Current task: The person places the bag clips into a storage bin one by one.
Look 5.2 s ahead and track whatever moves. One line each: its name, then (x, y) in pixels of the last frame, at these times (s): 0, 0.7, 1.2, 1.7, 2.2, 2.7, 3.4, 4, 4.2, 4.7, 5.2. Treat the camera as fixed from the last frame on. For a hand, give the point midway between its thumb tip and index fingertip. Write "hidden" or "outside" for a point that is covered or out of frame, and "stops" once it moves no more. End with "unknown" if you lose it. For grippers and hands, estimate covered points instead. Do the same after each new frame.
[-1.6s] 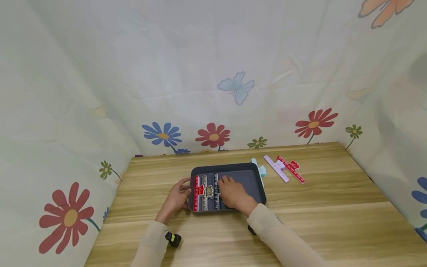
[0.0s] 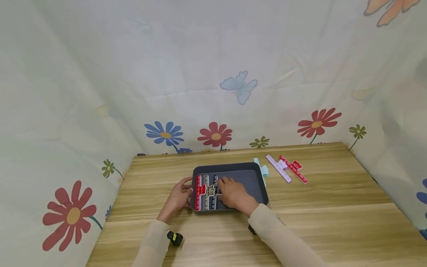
right hand: (214, 188) (222, 181) (230, 177) (242, 170) (252, 164) (270, 161) (284, 159) (286, 167) stops

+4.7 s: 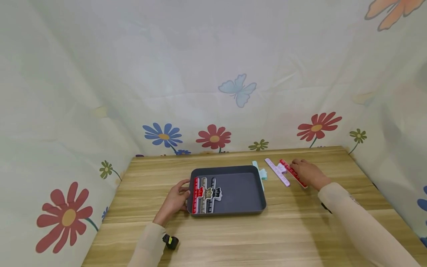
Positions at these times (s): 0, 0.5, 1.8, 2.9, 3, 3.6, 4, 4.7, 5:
red bag clip: (294, 174) (293, 174) (292, 174) (272, 177) (270, 178) (256, 180) (247, 182) (238, 187) (236, 189)
right hand: (287, 168) (287, 171) (288, 173) (269, 175) (267, 175) (253, 177) (245, 180) (235, 183) (233, 185)

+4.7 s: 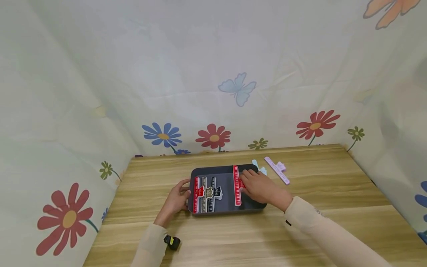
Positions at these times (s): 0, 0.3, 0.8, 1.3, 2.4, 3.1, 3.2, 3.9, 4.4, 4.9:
red bag clip: (238, 185) (236, 187) (233, 191) (227, 192) (222, 194) stops
right hand: (235, 182) (233, 184) (231, 187) (225, 188) (220, 189) (223, 185) (224, 184) (237, 173) (248, 169) (259, 167)

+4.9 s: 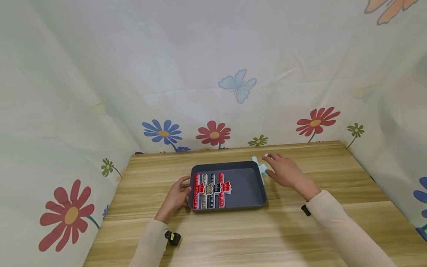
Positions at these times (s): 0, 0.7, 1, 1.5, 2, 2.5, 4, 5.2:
lilac bag clip: (278, 166) (278, 166) (278, 166) (278, 166) (278, 167) (277, 168) (281, 164) (270, 161)
right hand: (259, 164) (272, 162) (274, 162) (274, 163) (275, 163) (274, 163) (277, 160) (267, 159)

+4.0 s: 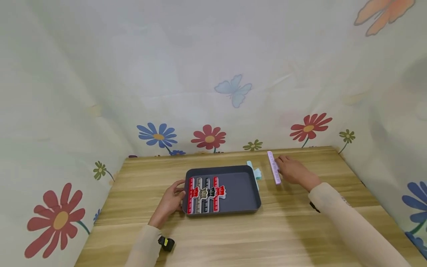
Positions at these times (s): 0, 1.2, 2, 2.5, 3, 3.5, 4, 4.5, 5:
lilac bag clip: (275, 168) (265, 165) (255, 174) (247, 179) (241, 183) (238, 186) (233, 189) (229, 192) (226, 193)
right hand: (271, 164) (261, 163) (252, 171) (245, 176) (238, 179) (236, 182) (231, 186) (228, 189) (225, 190)

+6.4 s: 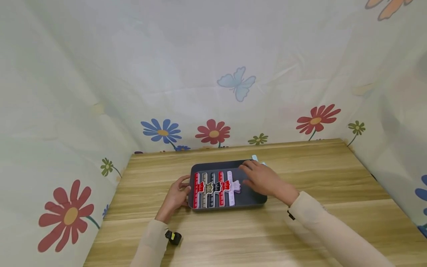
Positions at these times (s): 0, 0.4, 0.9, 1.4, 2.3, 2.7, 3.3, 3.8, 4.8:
light blue bag clip: (258, 162) (258, 162) (258, 162) (258, 162) (260, 168) (259, 168) (258, 167) (261, 169) (267, 165)
right hand: (236, 173) (241, 169) (250, 165) (256, 163) (258, 165) (257, 166) (257, 166) (260, 166) (265, 163)

